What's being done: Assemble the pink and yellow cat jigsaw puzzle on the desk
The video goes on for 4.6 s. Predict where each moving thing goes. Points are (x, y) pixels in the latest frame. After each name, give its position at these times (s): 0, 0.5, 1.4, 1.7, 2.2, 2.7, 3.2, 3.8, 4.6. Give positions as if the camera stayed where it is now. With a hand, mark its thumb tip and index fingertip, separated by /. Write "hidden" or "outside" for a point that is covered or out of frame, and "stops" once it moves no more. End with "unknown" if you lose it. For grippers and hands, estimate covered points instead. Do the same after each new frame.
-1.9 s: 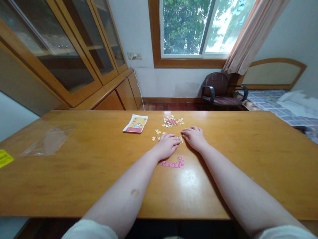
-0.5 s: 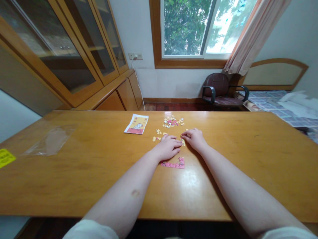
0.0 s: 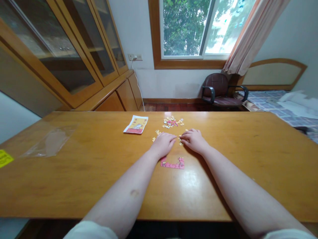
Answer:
left hand: (175, 140)/(177, 139) (163, 136)/(167, 135) stops
right hand: (181, 140)/(180, 139) (181, 139)/(181, 138) (181, 165)/(178, 162) (180, 165)/(177, 164) (181, 143)/(181, 138) (179, 144)/(178, 141) (177, 165)/(178, 160) (185, 164)/(182, 155) (182, 142)/(182, 140)

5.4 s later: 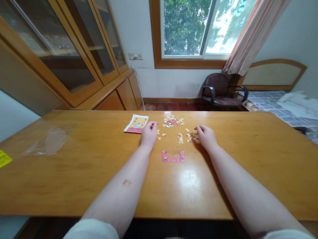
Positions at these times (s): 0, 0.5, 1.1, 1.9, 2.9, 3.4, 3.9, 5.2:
yellow patterned puzzle piece: hidden (158, 131) (158, 131) (156, 131) (152, 129) (151, 129) (151, 128) (164, 145)
left hand: (156, 124)/(158, 124) (149, 122)/(152, 123) (151, 126)/(154, 127) (155, 131)/(156, 131) (152, 131)/(152, 129) (152, 132)/(152, 132) (152, 133)/(152, 131) (157, 129)/(158, 129)
right hand: (198, 127)/(195, 131) (200, 127)/(197, 131) (192, 133)/(191, 135) (189, 132)/(188, 134) (189, 132)/(188, 135) (188, 133)/(188, 135) (188, 133)/(188, 135) (193, 134)/(189, 134)

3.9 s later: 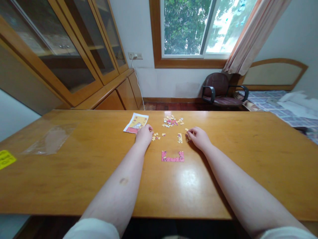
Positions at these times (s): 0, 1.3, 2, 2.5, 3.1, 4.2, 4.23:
yellow patterned puzzle piece: (151, 128) (164, 145) stops
yellow and pink puzzle piece: hidden hidden (187, 138) (185, 138) (181, 147) stops
left hand: (152, 132)/(152, 130) (157, 128)/(158, 128) (197, 178)/(193, 170) (196, 178)/(188, 157) stops
right hand: (188, 132)/(188, 135) (193, 134)/(189, 134) (188, 141)/(185, 141) (189, 141)/(185, 141) (182, 147)/(181, 146) stops

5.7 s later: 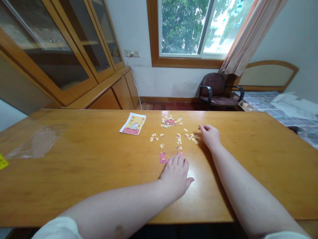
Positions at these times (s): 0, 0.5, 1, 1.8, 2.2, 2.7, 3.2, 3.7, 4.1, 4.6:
yellow edge puzzle piece: hidden hidden (192, 138) (185, 137) (169, 149) (162, 148) stops
left hand: (194, 179)/(186, 162) (194, 179)/(186, 162) (193, 179)/(186, 162) (193, 181)/(188, 161) (187, 182)/(174, 159) stops
right hand: (199, 125)/(199, 130) (196, 129)/(195, 131) (194, 140)/(194, 141) (186, 138)/(183, 138) (172, 147)/(169, 147) (164, 145)/(162, 147) (164, 148)/(161, 151) (163, 150)/(160, 150) (163, 150)/(160, 149) (166, 141)/(165, 143)

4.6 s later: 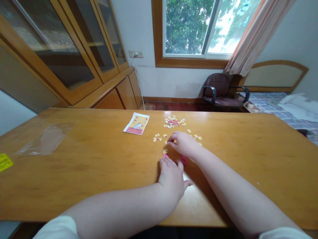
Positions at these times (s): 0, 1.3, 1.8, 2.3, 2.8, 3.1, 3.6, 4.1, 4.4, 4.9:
yellow edge puzzle piece: hidden (198, 139) (193, 141) (183, 150) stops
left hand: (192, 182)/(176, 161) (197, 188)/(189, 166) (196, 189)/(188, 163) (196, 188)/(187, 163) (196, 188)/(187, 162) (196, 188)/(187, 161) (196, 187)/(187, 162) (197, 187)/(187, 161) (209, 206)/(198, 191) (208, 202)/(200, 195)
right hand: (170, 142)/(169, 143) (201, 139)/(200, 140) (195, 143)/(192, 143) (184, 151)/(186, 150) (184, 152)/(184, 151) (183, 152)/(183, 151) (186, 149)/(184, 151) (184, 150)/(182, 152) (173, 161)/(168, 155) (173, 167)/(167, 158)

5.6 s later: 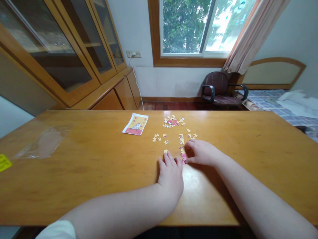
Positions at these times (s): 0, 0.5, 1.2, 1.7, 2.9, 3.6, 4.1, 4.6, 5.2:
left hand: (177, 170)/(176, 158) (185, 175)/(177, 159) (191, 181)/(178, 158) (190, 181)/(179, 158) (158, 139)/(160, 139) (157, 139)/(161, 137) (159, 141)/(162, 139) (154, 140)/(161, 140) (157, 141)/(160, 141)
right hand: (186, 162)/(186, 150) (185, 164)/(186, 151) (185, 164)/(186, 152) (185, 162)/(187, 152) (188, 137)/(190, 141) stops

